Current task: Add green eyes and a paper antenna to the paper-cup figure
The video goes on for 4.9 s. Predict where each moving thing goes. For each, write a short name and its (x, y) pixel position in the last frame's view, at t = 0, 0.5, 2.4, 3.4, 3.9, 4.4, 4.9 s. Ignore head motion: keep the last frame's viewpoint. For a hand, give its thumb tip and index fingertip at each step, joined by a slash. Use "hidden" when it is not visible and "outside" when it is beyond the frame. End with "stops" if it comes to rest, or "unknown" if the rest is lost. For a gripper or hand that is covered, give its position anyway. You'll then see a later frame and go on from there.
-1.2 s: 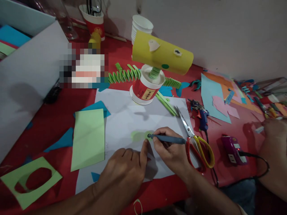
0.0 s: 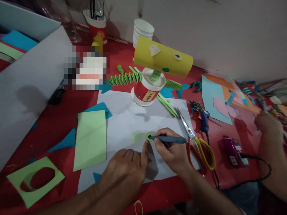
dark gray marker pen: (169, 139) (170, 138) (171, 136) (156, 140) stops
left hand: (136, 160)/(145, 146) (136, 161)/(146, 146) (124, 164)/(136, 145) (128, 167)/(136, 147) (127, 163)/(135, 146) (129, 164)/(136, 147) (129, 164)/(136, 149)
right hand: (156, 140)/(155, 138) (157, 139)/(157, 136) (157, 134)/(157, 132) (143, 140)/(142, 138) stops

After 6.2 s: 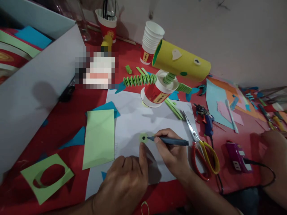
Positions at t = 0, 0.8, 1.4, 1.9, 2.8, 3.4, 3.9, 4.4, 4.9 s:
dark gray marker pen: (170, 140) (164, 141) (165, 143) (166, 141) (165, 141) (193, 132) (195, 139) (184, 142) (180, 142)
left hand: (132, 167)/(143, 149) (135, 168)/(142, 150) (136, 167)/(142, 148) (135, 167)/(142, 149) (137, 166)/(142, 149) (154, 188)/(161, 181) (151, 169)/(161, 160) (154, 164)/(158, 148) (148, 161)/(156, 147)
right hand: (157, 138)/(157, 138) (150, 140)/(150, 138) (150, 142)/(149, 142) (152, 141)/(152, 140) (152, 140)/(151, 140) (183, 126)/(179, 127) (182, 133)/(181, 134) (171, 138)/(170, 140) (166, 140)/(166, 140)

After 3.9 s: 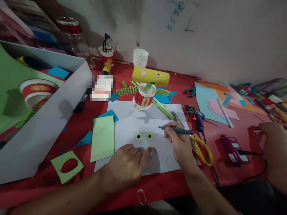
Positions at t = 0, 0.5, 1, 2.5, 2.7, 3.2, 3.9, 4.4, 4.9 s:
dark gray marker pen: (177, 130) (169, 134) (166, 135) (165, 134) (165, 134) (165, 134) (166, 135) (172, 132) (174, 131)
left hand: (143, 158)/(151, 150) (147, 156)/(150, 142) (143, 154)/(148, 141) (144, 154)/(147, 143) (144, 155)/(147, 143) (144, 154)/(148, 141) (146, 155)/(147, 141) (143, 160)/(153, 150) (135, 141)/(146, 131)
right hand: (167, 127)/(166, 127) (158, 132)/(158, 134) (155, 135)/(156, 134) (155, 133)/(155, 134) (155, 134)/(156, 134) (155, 134)/(155, 135) (155, 133)/(155, 135) (163, 129)/(162, 128) (168, 128)/(168, 127)

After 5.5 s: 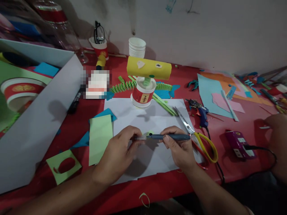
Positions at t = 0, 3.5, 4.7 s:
dark gray marker pen: (170, 137) (76, 132) (76, 132)
blue hot glue gun: (202, 113) (229, 152) (213, 168)
right hand: (163, 136)/(161, 135) (219, 170)/(218, 151) (206, 183)/(190, 166)

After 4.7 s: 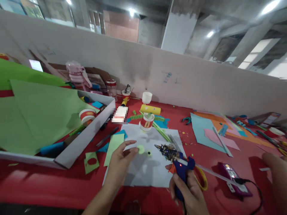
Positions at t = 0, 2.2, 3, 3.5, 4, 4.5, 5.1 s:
green paper eye: (141, 149) (141, 152) (146, 155) (151, 158) (160, 156) (160, 172) (143, 137)
blue hot glue gun: (180, 165) (173, 171) (194, 144) (195, 146) stops
left hand: (139, 151)/(136, 147) (139, 153)/(137, 153) (137, 154)/(144, 163) (138, 167)/(141, 173) (137, 166)/(144, 174) unknown
right hand: (175, 173)/(171, 171) (169, 180)/(165, 184) (194, 145)/(196, 148) (151, 162)/(145, 159) (168, 159)/(162, 162) (168, 176)/(162, 188) (175, 139)/(174, 136)

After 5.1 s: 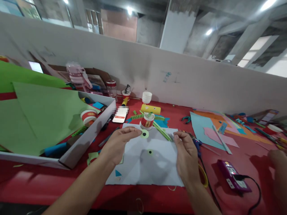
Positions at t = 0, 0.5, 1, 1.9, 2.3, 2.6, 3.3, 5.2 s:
green paper eye: (144, 134) (142, 109) (146, 109) (145, 110) (146, 110) (145, 110) (146, 110) (144, 108)
left hand: (142, 131)/(140, 132) (140, 109)/(137, 109) (145, 107)/(141, 107) (143, 107)/(141, 107) (144, 108)/(142, 106) (146, 109)/(142, 105) (145, 109)/(141, 104) (147, 152)/(150, 150)
right hand: (175, 135)/(174, 133) (161, 110)/(164, 104) (157, 109)/(157, 104) stops

